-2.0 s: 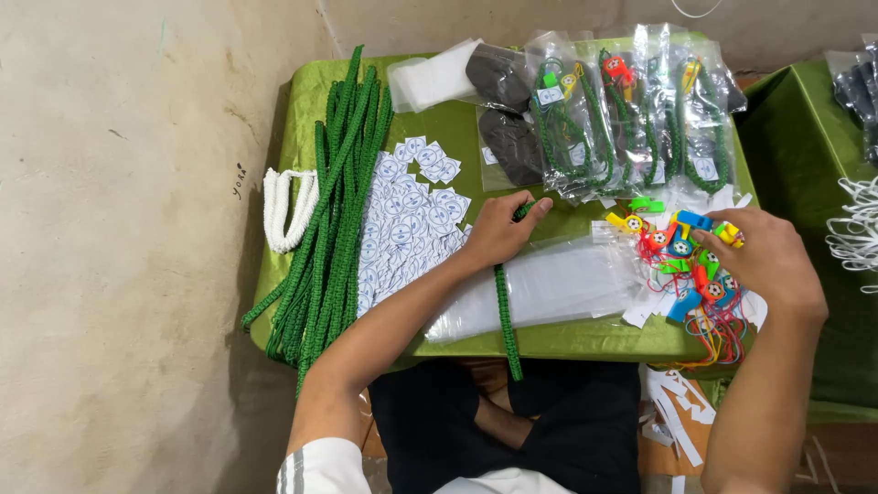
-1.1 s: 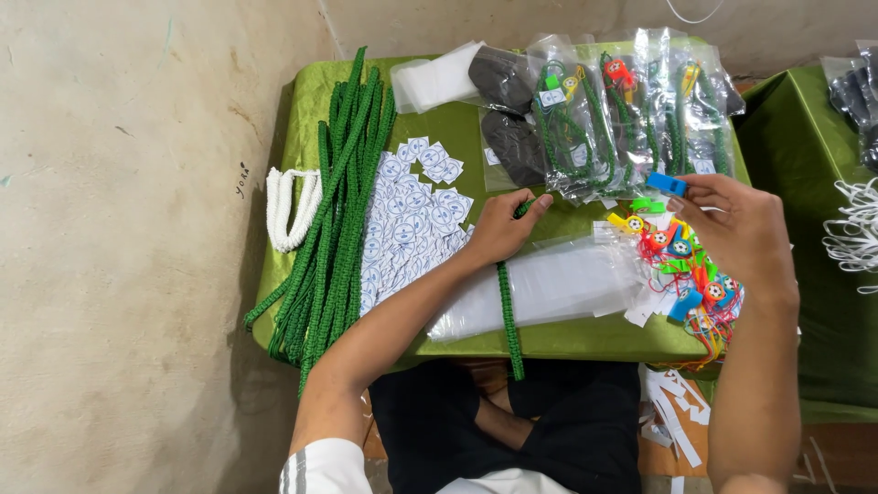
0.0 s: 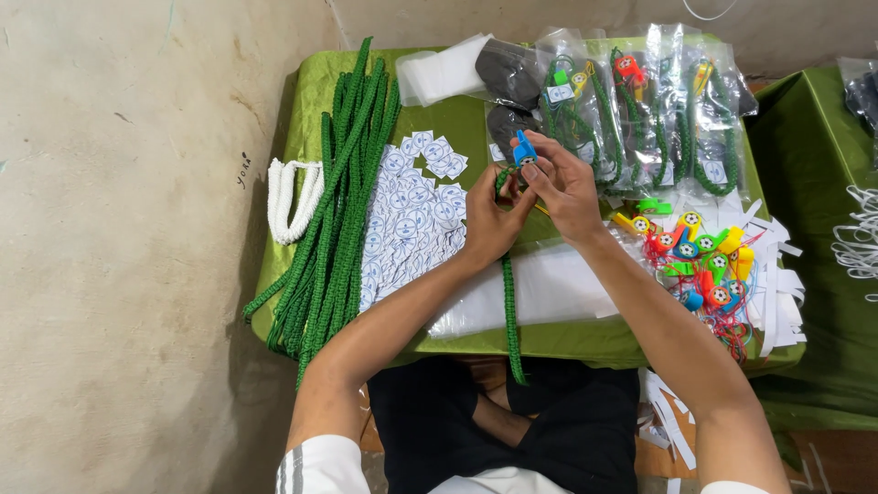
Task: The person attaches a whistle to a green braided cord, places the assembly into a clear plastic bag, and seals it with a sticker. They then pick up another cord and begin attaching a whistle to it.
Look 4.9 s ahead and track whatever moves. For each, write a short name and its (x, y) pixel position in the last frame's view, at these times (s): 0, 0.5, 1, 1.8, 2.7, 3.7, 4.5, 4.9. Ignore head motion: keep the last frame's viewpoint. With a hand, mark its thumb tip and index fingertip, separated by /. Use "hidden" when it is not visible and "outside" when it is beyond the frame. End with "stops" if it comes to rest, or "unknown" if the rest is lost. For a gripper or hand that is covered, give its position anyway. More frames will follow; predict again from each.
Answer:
green braided cord: (509, 299) (510, 296) (512, 296) (507, 297) (503, 293) (497, 304) (493, 288) (489, 285)
blue whistle with yellow string: (524, 151) (582, 121) (551, 147) (739, 112) (631, 124) (529, 185) (532, 207) (530, 202)
left hand: (532, 184)/(506, 196) (534, 177)/(517, 198) (543, 187)/(515, 201) (525, 173)/(502, 194) (548, 216)/(522, 208) (525, 214)/(523, 209) (531, 188)/(514, 194) (520, 170)/(501, 182)
right hand: (524, 167)/(517, 153) (577, 139)/(576, 127) (549, 161)/(550, 143) (719, 125)/(736, 107) (630, 136)/(627, 122) (548, 205)/(539, 177) (543, 192)/(522, 170) (532, 181)/(524, 175)

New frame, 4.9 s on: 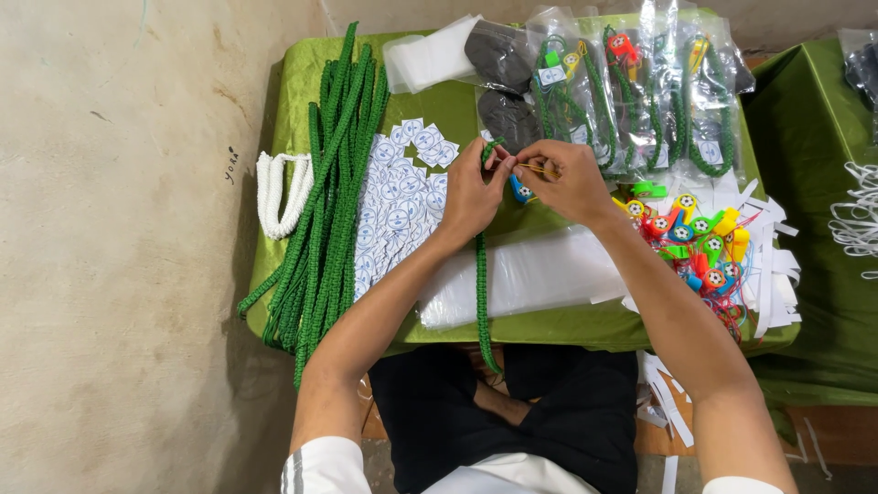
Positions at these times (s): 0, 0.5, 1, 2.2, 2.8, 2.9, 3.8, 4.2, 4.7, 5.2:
blue whistle with yellow string: (521, 189) (521, 189) (520, 188) (520, 190) (520, 189) (520, 189) (517, 189) (513, 192) (507, 191) (498, 182)
left hand: (510, 157)/(491, 170) (507, 144)/(493, 173) (507, 147)/(517, 170) (505, 164)/(502, 193) (506, 168)/(504, 194) (505, 165)/(505, 191) (507, 147)/(519, 152) (508, 144)/(513, 168) (510, 144)/(514, 172) (497, 138)/(507, 160)
right hand: (523, 168)/(514, 161) (525, 166)/(520, 159) (525, 155)/(522, 149) (516, 164)/(523, 155) (518, 163)/(531, 155) (517, 165)/(530, 155) (629, 105)/(637, 96) (549, 145)/(531, 128) (532, 144)/(528, 151) (569, 114)/(561, 111)

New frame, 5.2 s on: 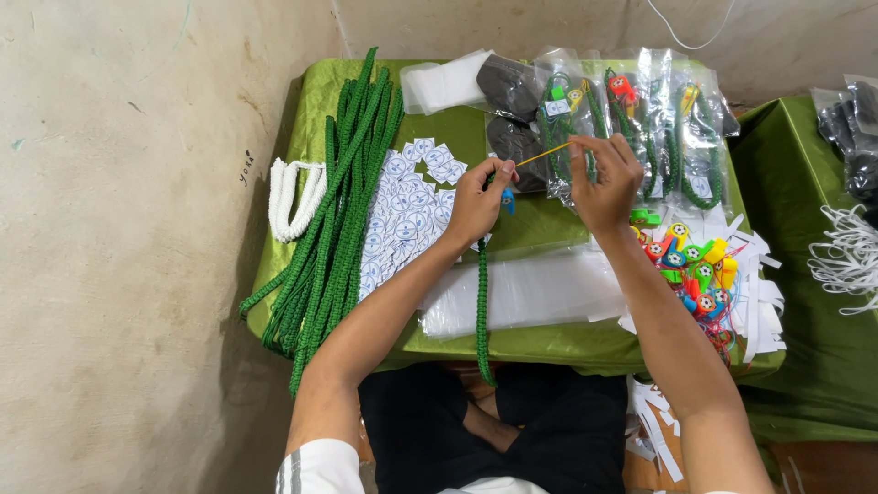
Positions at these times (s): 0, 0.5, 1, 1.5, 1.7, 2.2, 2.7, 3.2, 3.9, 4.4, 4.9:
blue whistle with yellow string: (508, 200) (503, 157) (504, 161) (528, 200) (528, 199) (537, 195) (537, 202) (530, 206) (513, 203) stops
left hand: (510, 159)/(518, 180) (473, 147)/(486, 160) (484, 151)/(495, 155) (530, 175)/(534, 183) (527, 175)/(533, 185) (526, 181)/(529, 187) (528, 183)/(530, 190) (529, 189)/(528, 191) (521, 177)/(523, 171) stops
right hand: (578, 141)/(570, 138) (552, 165)/(539, 158) (514, 204)/(504, 200) (568, 159)/(561, 154) (566, 162)/(554, 157) (534, 175)/(531, 166) (533, 185)/(533, 181) (533, 184)/(535, 189) (535, 175)/(533, 178) (529, 176)/(529, 180) (539, 168)/(534, 170)

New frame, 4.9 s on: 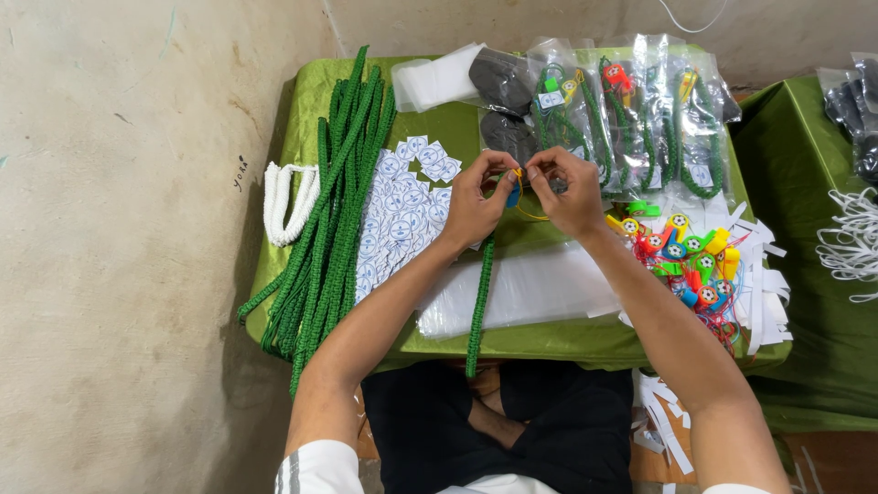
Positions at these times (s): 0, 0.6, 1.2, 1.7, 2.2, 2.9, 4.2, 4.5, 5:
green braided cord: (484, 277) (486, 276) (489, 277) (487, 277) (489, 278) (497, 273) (469, 105) (432, 93) (442, 161)
blue whistle with yellow string: (513, 196) (514, 200) (515, 212) (515, 215) (518, 214) (544, 201) (603, 165) (522, 222) (495, 248)
left hand: (513, 171)/(516, 166) (517, 174)/(517, 167) (525, 188)/(520, 176) (526, 192)/(523, 176) (530, 195)/(528, 175) (539, 212)/(536, 170) (429, 124)/(443, 121) (426, 130)/(453, 125) (428, 143)/(442, 145)
right hand: (533, 163)/(528, 165) (524, 171)/(522, 166) (529, 187)/(526, 183) (533, 182)/(529, 182) (548, 160)/(545, 160) (569, 145)/(565, 143) (637, 125)/(629, 132) (519, 181)/(530, 170) (488, 212)/(483, 193)

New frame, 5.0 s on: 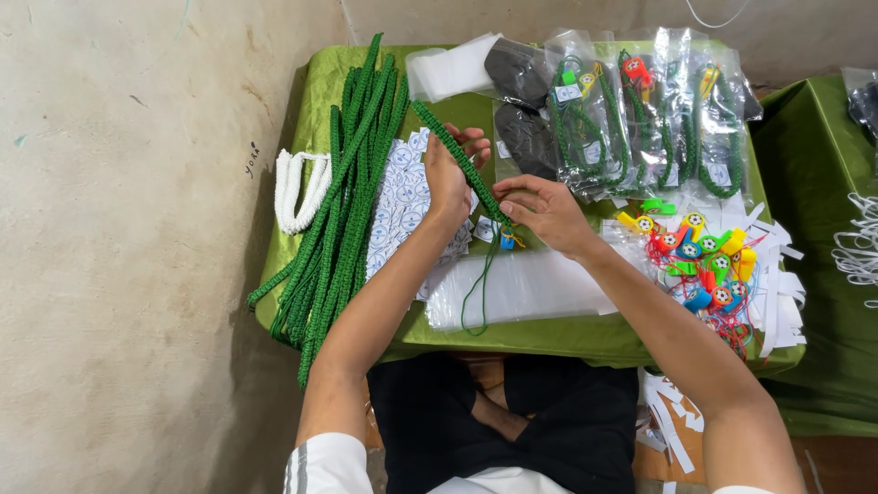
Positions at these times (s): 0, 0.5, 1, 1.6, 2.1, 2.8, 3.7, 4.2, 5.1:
green braided cord: (456, 151) (460, 163) (459, 163) (458, 173) (482, 159) (493, 175) (488, 185) (505, 190) (516, 198)
blue whistle with yellow string: (506, 240) (505, 243) (512, 234) hidden hidden hidden hidden hidden (579, 220)
left hand: (441, 132)/(456, 134) (438, 137)/(450, 140) (424, 135)/(458, 142) (408, 137)/(457, 147) (395, 136)/(456, 122) (396, 117)/(435, 156) (416, 112)/(443, 133) (509, 151)/(499, 169) (519, 174)/(506, 183)
right hand: (501, 203)/(496, 185) (497, 217)/(494, 199) (497, 208)/(499, 191) (492, 205)/(489, 189) (524, 173)/(518, 174) (526, 183)/(521, 171) (523, 200)/(523, 190) (525, 200)/(524, 189) (498, 281)/(504, 252)

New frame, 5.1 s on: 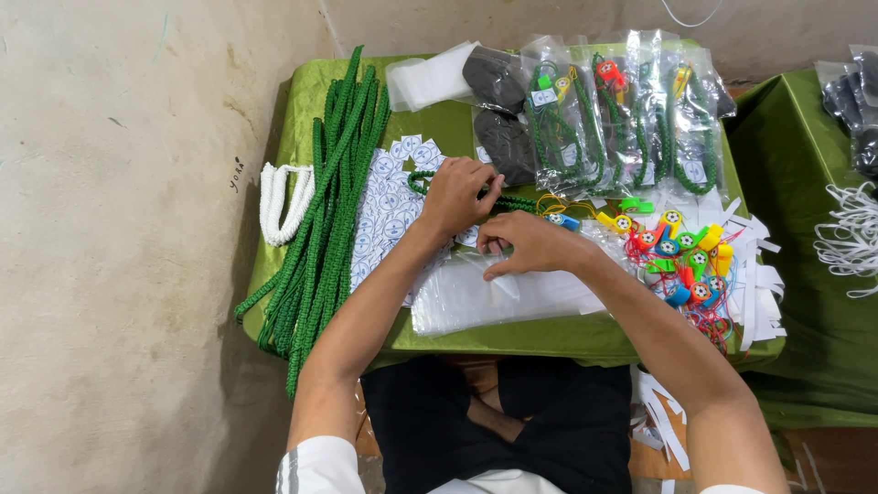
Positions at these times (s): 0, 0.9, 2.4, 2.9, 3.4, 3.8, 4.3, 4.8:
green braided cord: (499, 202) (482, 200) (482, 200) (484, 200) (526, 125) (532, 128) (535, 135) (534, 146)
clear plastic bag: (513, 288) (506, 176) (489, 247) (472, 258) (475, 249) (476, 245) (476, 245) (468, 256)
left hand: (501, 178)/(489, 188) (477, 143)/(471, 115) (496, 158)/(499, 160) (506, 170)/(506, 162) (506, 171)/(506, 162) (501, 172)/(495, 156) (508, 182)/(502, 167) (503, 184)/(497, 183)
right hand: (484, 284)/(490, 256) (525, 165)/(516, 158) (509, 187)/(514, 184) (495, 210)/(502, 199) (562, 141)/(552, 124) (590, 125)/(567, 112) (594, 122)/(570, 115) (590, 124)/(564, 119)

